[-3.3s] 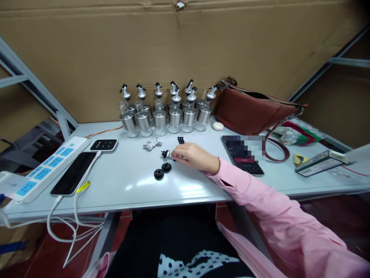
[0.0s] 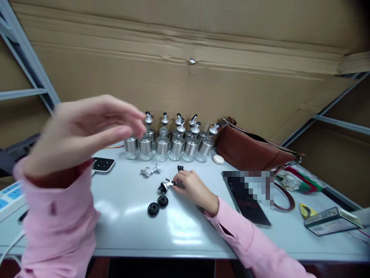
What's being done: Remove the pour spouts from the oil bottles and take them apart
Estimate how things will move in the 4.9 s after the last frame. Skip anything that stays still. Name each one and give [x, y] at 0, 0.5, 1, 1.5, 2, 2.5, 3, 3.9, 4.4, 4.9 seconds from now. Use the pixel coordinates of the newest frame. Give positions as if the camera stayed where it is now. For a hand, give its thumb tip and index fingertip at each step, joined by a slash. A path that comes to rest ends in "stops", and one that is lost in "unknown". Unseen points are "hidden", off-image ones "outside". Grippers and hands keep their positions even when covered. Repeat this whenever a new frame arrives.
silver pour spout with black stopper: [165, 186] [182, 171] [195, 166] [209, 181] [203, 172] [195, 148] [183, 148] [180, 151] stops
glass oil bottle with steel sleeve: [162, 147] [163, 147] [172, 172] [174, 174] [175, 174] [175, 174] [174, 174] stops
black spout lever cap: [169, 181] [183, 166] [195, 159] [201, 163] [205, 166] [196, 156] [183, 140] [183, 145] [181, 145] [179, 148]
left hand: [141, 127]/[145, 114] [167, 135]/[165, 126] [182, 160]/[183, 139] [185, 165]/[187, 144] [182, 166]/[185, 152] [184, 164]/[184, 154] [183, 163]/[180, 156] [183, 163]/[181, 156] [181, 168]/[181, 155] [182, 168]/[180, 157]
right hand: [174, 187]/[175, 184] [186, 167]/[187, 166] [201, 160]/[200, 155] [210, 174]/[209, 177] [210, 163]/[205, 165] [197, 137]/[197, 141] [187, 141]/[185, 141] [187, 147]/[187, 150] [186, 150]/[186, 152] [186, 149]/[181, 152]

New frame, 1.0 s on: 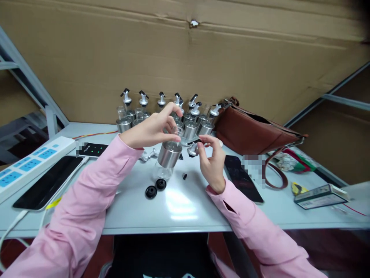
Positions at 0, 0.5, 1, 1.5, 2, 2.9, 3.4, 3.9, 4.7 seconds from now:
silver pour spout with black stopper: [193, 149] [207, 164] [201, 155] [194, 130] [181, 130] [178, 133] [178, 135] [176, 136] [164, 110]
glass oil bottle with steel sleeve: [169, 156] [171, 158] [172, 158] [172, 158] [171, 158] [170, 159] [169, 160] [169, 159] [163, 137]
black spout lever cap: [194, 142] [199, 146] [203, 150] [195, 139] [181, 121] [181, 126] [179, 127] [176, 129] [162, 101]
left hand: [180, 143]/[181, 120] [183, 149]/[185, 126] [180, 149]/[183, 135] [181, 147]/[182, 138] [180, 146]/[177, 140] [181, 146]/[179, 139] [179, 151]/[178, 139] [179, 151]/[178, 141] [170, 121]/[164, 119]
right hand: [200, 143]/[199, 138] [207, 157]/[207, 160] [208, 146]/[203, 149] [197, 117]/[196, 122] [185, 121]/[183, 122] [186, 128]/[185, 132] [184, 131]/[183, 134] [184, 131]/[178, 134] [236, 96]/[229, 89]

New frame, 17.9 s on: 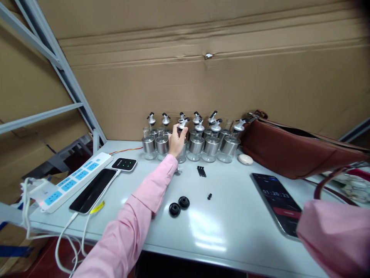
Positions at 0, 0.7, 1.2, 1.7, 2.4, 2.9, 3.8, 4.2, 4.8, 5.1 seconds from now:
silver pour spout with black stopper: [182, 125] [181, 125] [187, 167] [191, 174] [192, 173] [185, 169] [189, 173] [189, 175] [193, 180] [194, 180]
black spout lever cap: [184, 120] [185, 119] [195, 168] [196, 169] [198, 169] [189, 167] [193, 171] [195, 176] hidden hidden
left hand: [186, 128]/[183, 126] [186, 125]/[178, 118] [190, 166]/[189, 164] [198, 176]/[188, 171] [196, 177]/[192, 169] [185, 170]/[189, 161] [190, 176]/[195, 160] [186, 172]/[192, 166] [191, 180]/[189, 182] [193, 183]/[190, 184]

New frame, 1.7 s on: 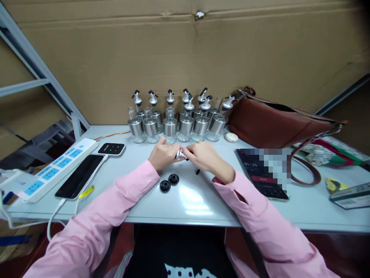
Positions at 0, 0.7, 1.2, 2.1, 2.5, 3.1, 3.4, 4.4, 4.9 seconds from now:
silver pour spout with black stopper: [179, 154] [180, 152] [173, 149] [177, 152] [177, 155] [181, 158] [182, 159] [172, 153] [172, 153]
black spout lever cap: [184, 148] [186, 148] [177, 147] [181, 150] [183, 155] hidden hidden [202, 149] [196, 150]
left hand: [186, 155]/[176, 151] [184, 156]/[180, 148] [173, 150]/[177, 141] [178, 155]/[183, 140] [174, 151]/[180, 145] [180, 159]/[177, 161] [181, 161]/[178, 163] [170, 154]/[170, 156] [170, 155]/[170, 156]
right hand: [182, 148]/[190, 160] [184, 150]/[185, 150] unknown

